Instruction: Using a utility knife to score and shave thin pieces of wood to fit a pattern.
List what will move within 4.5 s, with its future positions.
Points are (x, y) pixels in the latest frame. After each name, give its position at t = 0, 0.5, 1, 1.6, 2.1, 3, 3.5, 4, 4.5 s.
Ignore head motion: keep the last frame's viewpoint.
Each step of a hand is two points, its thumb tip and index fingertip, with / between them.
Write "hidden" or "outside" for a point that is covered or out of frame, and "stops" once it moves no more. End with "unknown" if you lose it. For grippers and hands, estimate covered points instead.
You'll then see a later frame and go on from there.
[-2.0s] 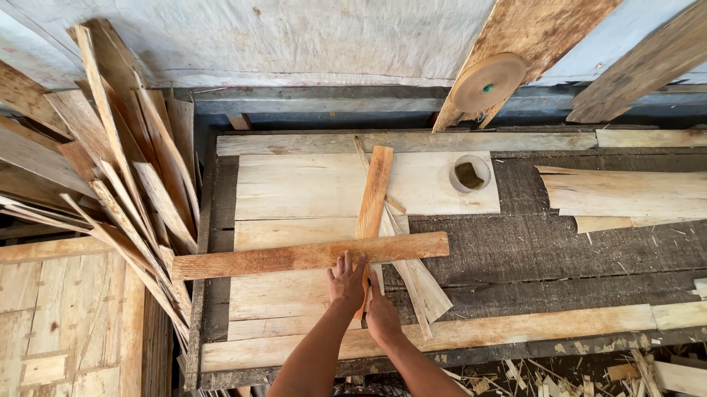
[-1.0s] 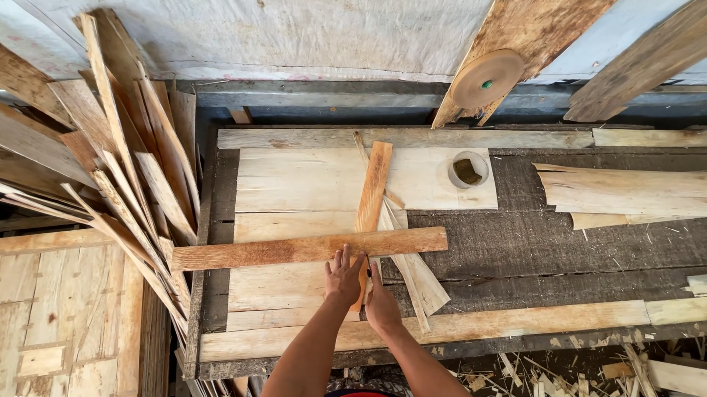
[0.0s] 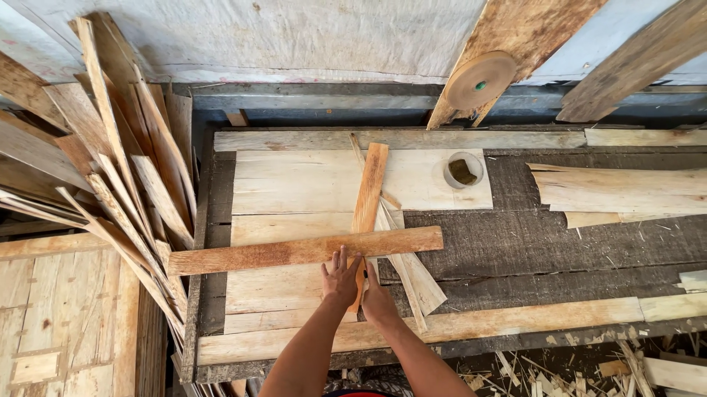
red utility knife: (366, 271) (367, 270) (366, 267) (367, 271) (368, 270) (439, 239) (439, 233) (409, 234) (444, 246)
long reddish-brown wood strip: (287, 253) (287, 253) (287, 253) (287, 253) (287, 253) (292, 250) (282, 250) (273, 250) (271, 251)
right hand: (367, 291)/(374, 261) (368, 291)/(374, 259) (367, 283)/(375, 255) (367, 290)/(376, 261) (368, 292)/(375, 262) (431, 244)/(435, 244) (432, 241)/(436, 238) (406, 240)/(409, 225) (438, 249)/(442, 246)

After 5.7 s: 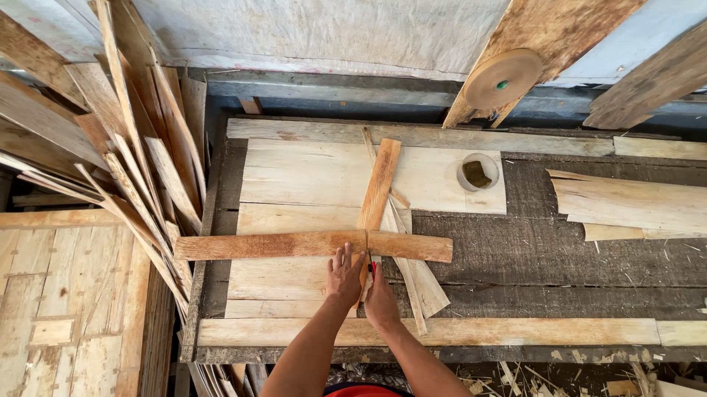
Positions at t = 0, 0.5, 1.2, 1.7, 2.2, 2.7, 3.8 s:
red utility knife: (372, 269) (370, 270) (374, 272) (383, 267) (389, 268) (384, 260) (402, 290)
long reddish-brown wood strip: (272, 245) (272, 245) (272, 245) (272, 245) (272, 245) (272, 245) (290, 252)
left hand: (347, 278)/(361, 251) (355, 281)/(362, 250) (351, 278)/(362, 251) (355, 278)/(366, 252) (357, 284)/(359, 257) (352, 283)/(346, 261) (266, 260)/(266, 236)
right hand: (370, 285)/(381, 263) (374, 288)/(379, 264) (375, 292)/(383, 267) (383, 283)/(390, 263) (394, 278)/(399, 266) (379, 282)/(379, 271) (310, 267)/(308, 267)

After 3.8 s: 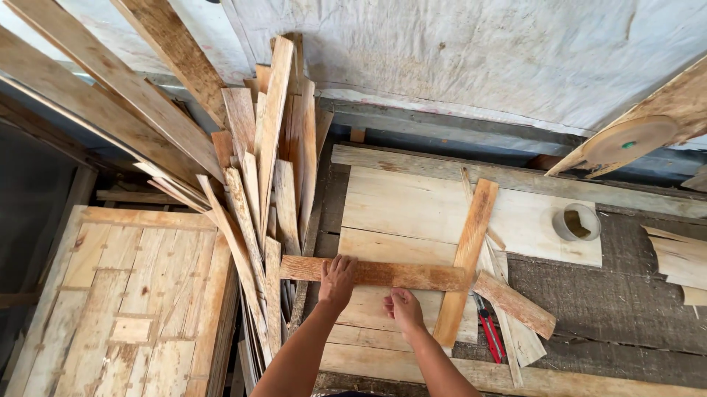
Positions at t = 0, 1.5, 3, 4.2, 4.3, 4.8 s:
long reddish-brown wood strip: (373, 273) (324, 224) (324, 242) (320, 238) stops
left hand: (350, 278)/(354, 254) (329, 270)/(306, 248) (321, 271)/(307, 252) (302, 278)/(297, 271) (302, 279)/(290, 268) (305, 283)/(288, 272)
right hand: (394, 291)/(390, 291) (332, 281)/(332, 264) (340, 282)/(336, 267) (324, 297)/(324, 275) stops

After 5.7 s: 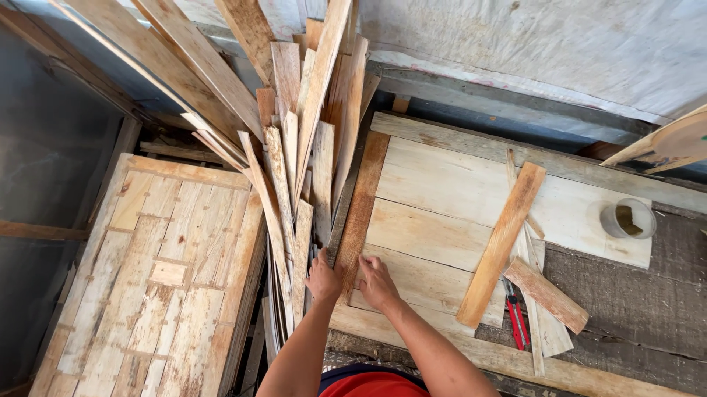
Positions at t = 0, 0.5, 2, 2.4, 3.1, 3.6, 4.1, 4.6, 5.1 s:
red utility knife: (515, 316) (515, 316) (421, 271) (375, 269) (371, 270) (373, 271) (375, 272) stops
left hand: (345, 267)/(324, 249) (375, 271)/(372, 249) (352, 268)/(352, 254) (347, 272)/(349, 254) stops
right hand: (362, 283)/(362, 255) (411, 281)/(411, 267) (423, 278)/(422, 264) (391, 281)/(378, 263) (393, 283)/(370, 265) (398, 284)/(374, 268) (399, 286)/(374, 269) stops

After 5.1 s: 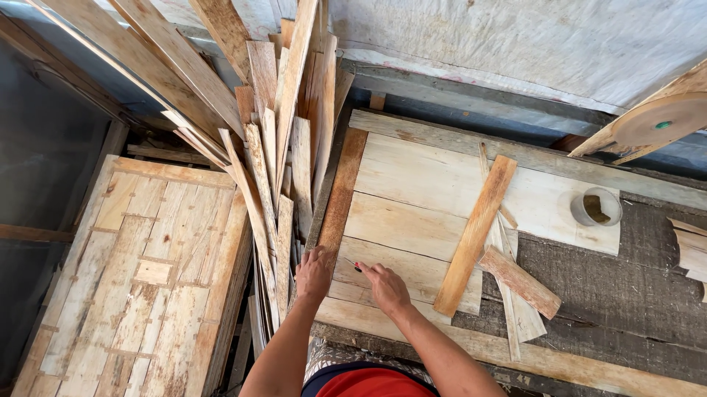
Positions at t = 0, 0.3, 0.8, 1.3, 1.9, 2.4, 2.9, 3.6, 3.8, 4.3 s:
red utility knife: (358, 267) (357, 263) (387, 242) (386, 241) (388, 240) (397, 248) (414, 263) (508, 286) (539, 290) (556, 284)
short wood offcut: (520, 281) (520, 281) (520, 281) (520, 281) (520, 281) (520, 281) (520, 281) (520, 281) (520, 281) (512, 268)
left hand: (327, 268)/(331, 251) (330, 265)/(329, 250) (339, 254)/(341, 232) (347, 254)/(347, 233) (346, 255)/(346, 232) (338, 251)/(347, 235) (357, 254)/(354, 231) (452, 278)/(446, 261) (481, 285)/(466, 260) (480, 285)/(463, 258)
right hand: (380, 278)/(361, 263) (376, 281)/(363, 258) (395, 262)/(393, 237) (395, 262)/(394, 237) (397, 259)/(394, 235) (401, 262)/(403, 240) (414, 272)/(418, 264) (499, 291)/(509, 287) (532, 297)/(540, 295) (553, 298)/(570, 285)

